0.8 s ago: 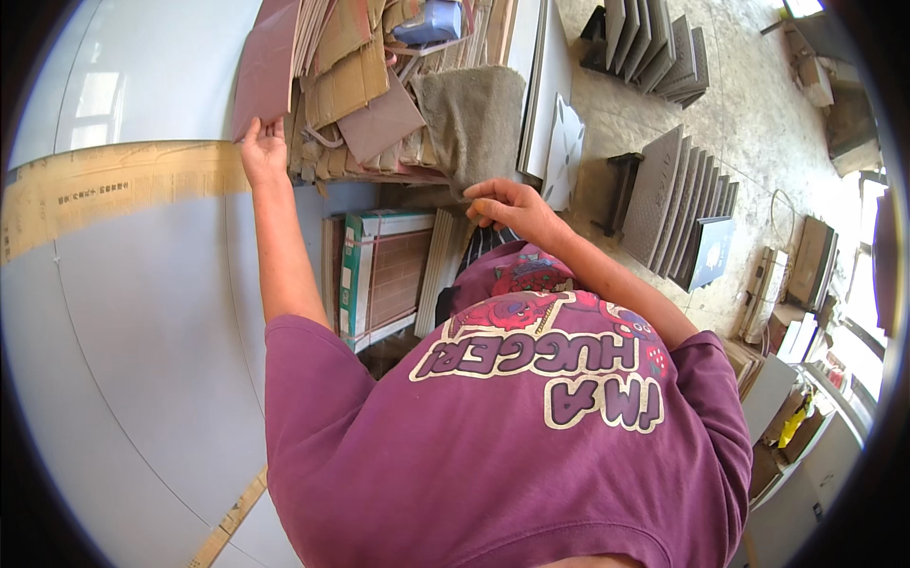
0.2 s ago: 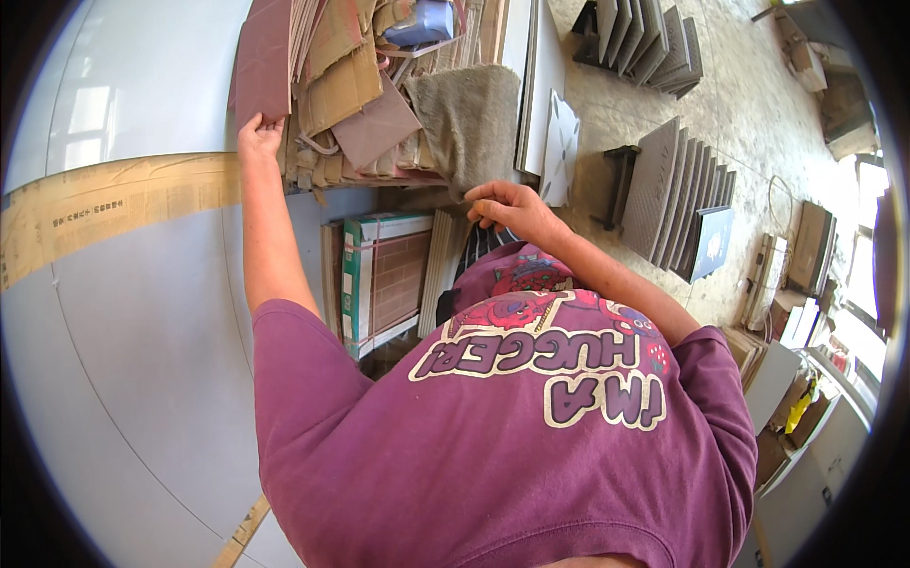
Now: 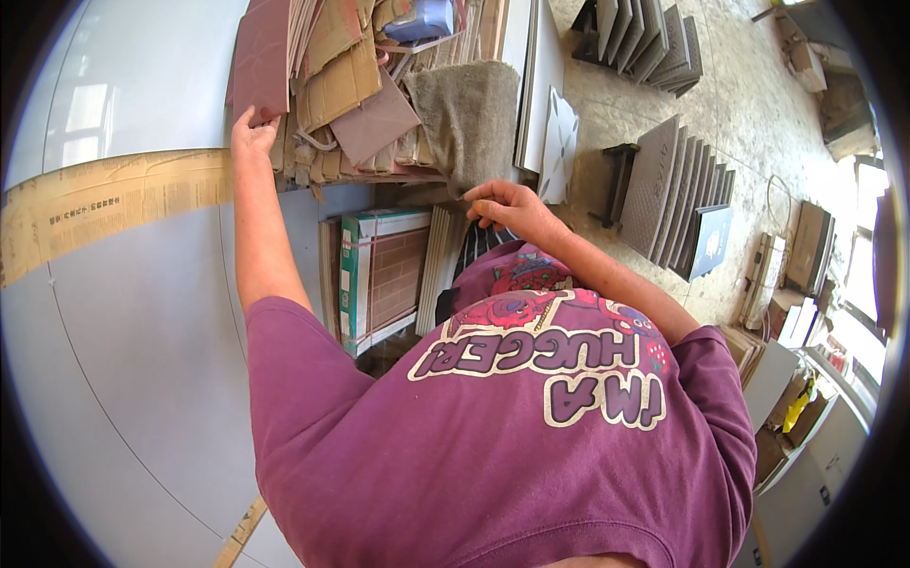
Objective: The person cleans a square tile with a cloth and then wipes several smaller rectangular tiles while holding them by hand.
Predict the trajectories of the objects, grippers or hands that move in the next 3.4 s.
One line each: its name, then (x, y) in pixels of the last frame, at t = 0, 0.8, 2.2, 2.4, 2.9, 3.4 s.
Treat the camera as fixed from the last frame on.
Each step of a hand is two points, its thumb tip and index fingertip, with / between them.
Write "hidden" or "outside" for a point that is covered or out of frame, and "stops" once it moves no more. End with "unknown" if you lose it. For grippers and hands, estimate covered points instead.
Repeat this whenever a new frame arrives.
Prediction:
maroon rectangular tile: (260, 57) (256, 46) (267, 33) stops
grey-brown cleaning cloth: (466, 119) (466, 119) (466, 119) (495, 133) (548, 170) (602, 215)
left hand: (251, 107)/(258, 105) (251, 90)/(250, 98) (432, 147)/(429, 149) (460, 157)/(454, 160) (589, 249)/(586, 243) (609, 214)/(604, 210)
right hand: (479, 204)/(471, 199) (486, 205)/(478, 200) (558, 220)/(546, 214) (578, 219)/(567, 210) (609, 246)/(600, 227) (633, 247)/(634, 218)

